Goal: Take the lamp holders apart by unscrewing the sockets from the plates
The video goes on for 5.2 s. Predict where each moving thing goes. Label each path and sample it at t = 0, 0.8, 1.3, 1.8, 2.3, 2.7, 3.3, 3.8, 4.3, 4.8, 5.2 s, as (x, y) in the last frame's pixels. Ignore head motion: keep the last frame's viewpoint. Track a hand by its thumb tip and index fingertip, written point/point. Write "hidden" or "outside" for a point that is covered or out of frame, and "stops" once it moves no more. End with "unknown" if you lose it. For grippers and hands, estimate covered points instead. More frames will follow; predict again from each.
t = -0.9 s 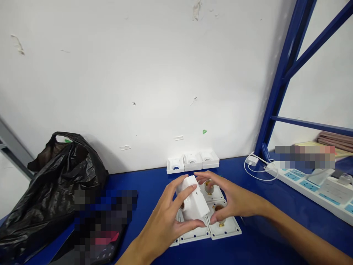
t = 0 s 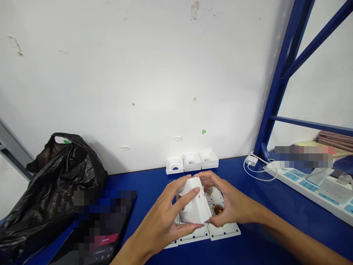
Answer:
white lamp holder cover: (192, 201) (154, 171) (172, 159) (173, 162) stops
white plate with brass socket: (204, 199) (203, 170) (203, 169) (204, 171) (203, 171) (201, 173) (163, 191) (166, 194) stops
left hand: (195, 221)/(196, 189) (152, 162)/(153, 162) (171, 152)/(169, 151) (168, 158)/(164, 155) (173, 172)/(167, 162) (194, 191)/(186, 157) (165, 205)/(168, 176) (168, 206)/(170, 184) (167, 245)/(176, 187) (165, 256)/(174, 186) outside/(170, 188)
right hand: (209, 224)/(195, 180) (207, 182)/(209, 159) (206, 183)/(209, 159) (207, 184)/(208, 160) (206, 184)/(208, 160) (209, 186)/(205, 162) (207, 182)/(204, 177) (213, 185)/(209, 178) (224, 208)/(206, 177) (231, 223)/(207, 175) (235, 230)/(212, 176)

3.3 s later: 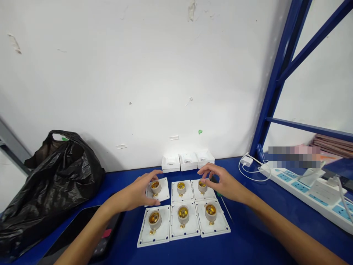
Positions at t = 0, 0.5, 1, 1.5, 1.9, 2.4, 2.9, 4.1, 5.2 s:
white plate with brass socket: (155, 225) (155, 225) (155, 225) (155, 225) (155, 225) (154, 222) (153, 220) (153, 217) (156, 221)
left hand: (158, 203)/(163, 174) (161, 204)/(164, 182) (158, 240)/(169, 185) (156, 251)/(168, 184) (150, 260)/(164, 186) (153, 249)/(165, 183) (150, 249)/(163, 184) (156, 245)/(166, 183) (168, 250)/(174, 190)
right hand: (200, 181)/(197, 176) (206, 184)/(203, 178) (215, 207)/(200, 176) (221, 221)/(202, 174) (224, 228)/(206, 175) (223, 229)/(205, 180) (219, 220)/(203, 182) (216, 213)/(204, 185) (214, 215)/(210, 196)

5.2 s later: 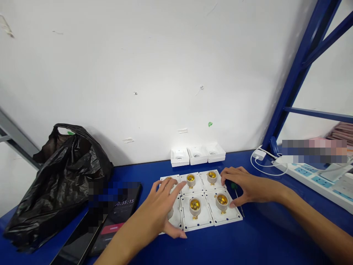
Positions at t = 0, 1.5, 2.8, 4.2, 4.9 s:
green and black screwdriver: (234, 189) (234, 186) (222, 185) (224, 191) (222, 190)
white plate with brass socket: (170, 183) (158, 183) stops
white plate with brass socket: (223, 206) (219, 217) (222, 228) stops
white plate with brass socket: (172, 215) (156, 210) stops
left hand: (184, 242)/(185, 183) (222, 237)/(215, 197) (234, 264)/(218, 202) (233, 262)/(218, 207) (225, 234)/(223, 210)
right hand: (230, 209)/(224, 189) (221, 178)/(221, 169) (220, 184)/(217, 169) (222, 193)/(219, 177) (220, 198)/(220, 181)

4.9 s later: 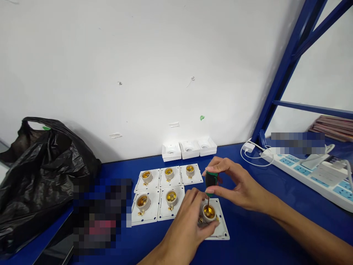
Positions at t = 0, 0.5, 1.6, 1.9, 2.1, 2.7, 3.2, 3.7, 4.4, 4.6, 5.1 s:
green and black screwdriver: (211, 184) (212, 182) (208, 189) (208, 191) (208, 192) (206, 185) (205, 188) (206, 187) (205, 187) (207, 191) (208, 192)
left hand: (214, 224)/(213, 202) (214, 224)/(212, 212) (216, 226)/(213, 208) (216, 226)/(215, 206) (216, 225)/(214, 208) (215, 223)/(209, 209) (215, 226)/(210, 207) (212, 227)/(211, 211) (213, 227)/(208, 217) (220, 231)/(213, 211) (220, 257)/(218, 206)
right hand: (209, 192)/(208, 176) (209, 186)/(209, 172) (209, 189)/(205, 178) (208, 198)/(201, 184) (209, 201)/(201, 184) (210, 181)/(201, 171) (208, 187)/(199, 174) (210, 188)/(202, 176) (211, 185)/(200, 175) (212, 190)/(201, 180) (216, 193)/(207, 184)

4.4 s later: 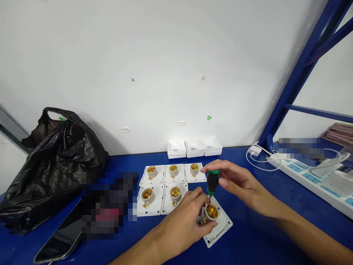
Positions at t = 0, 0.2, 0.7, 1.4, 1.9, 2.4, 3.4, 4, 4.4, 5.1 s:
green and black screwdriver: (212, 184) (213, 188) (215, 189) (219, 180) (216, 185) (217, 184) (221, 191) (220, 189) (216, 187) (222, 190)
left hand: (216, 225)/(210, 215) (222, 229)/(215, 209) (221, 254)/(221, 205) (221, 232)/(213, 209) (220, 228)/(214, 211) (219, 225)/(213, 214) (221, 227)/(214, 213) stops
right hand: (217, 183)/(207, 172) (219, 187)/(208, 177) (222, 190)/(214, 180) (222, 177)/(215, 168) (217, 182)/(211, 173) (216, 182)/(211, 172) (224, 191)/(215, 181) (226, 186)/(212, 176) (224, 184)/(210, 175) (229, 188)/(220, 181)

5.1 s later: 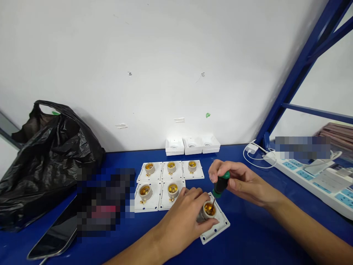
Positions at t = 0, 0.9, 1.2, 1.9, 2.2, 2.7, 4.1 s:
green and black screwdriver: (220, 185) (219, 185) (219, 184) (219, 182) (216, 178) (215, 175) (213, 182)
left hand: (217, 224)/(212, 207) (218, 223)/(213, 208) (215, 218)/(214, 205) (215, 216)/(214, 206) (215, 217)/(215, 203) (214, 217)/(215, 201) (214, 219)/(213, 204)
right hand: (227, 184)/(218, 177) (230, 181)/(220, 175) (228, 182)/(216, 173) (228, 179)/(216, 174) (221, 174)/(207, 159) (219, 174)/(210, 160) (220, 178)/(209, 169)

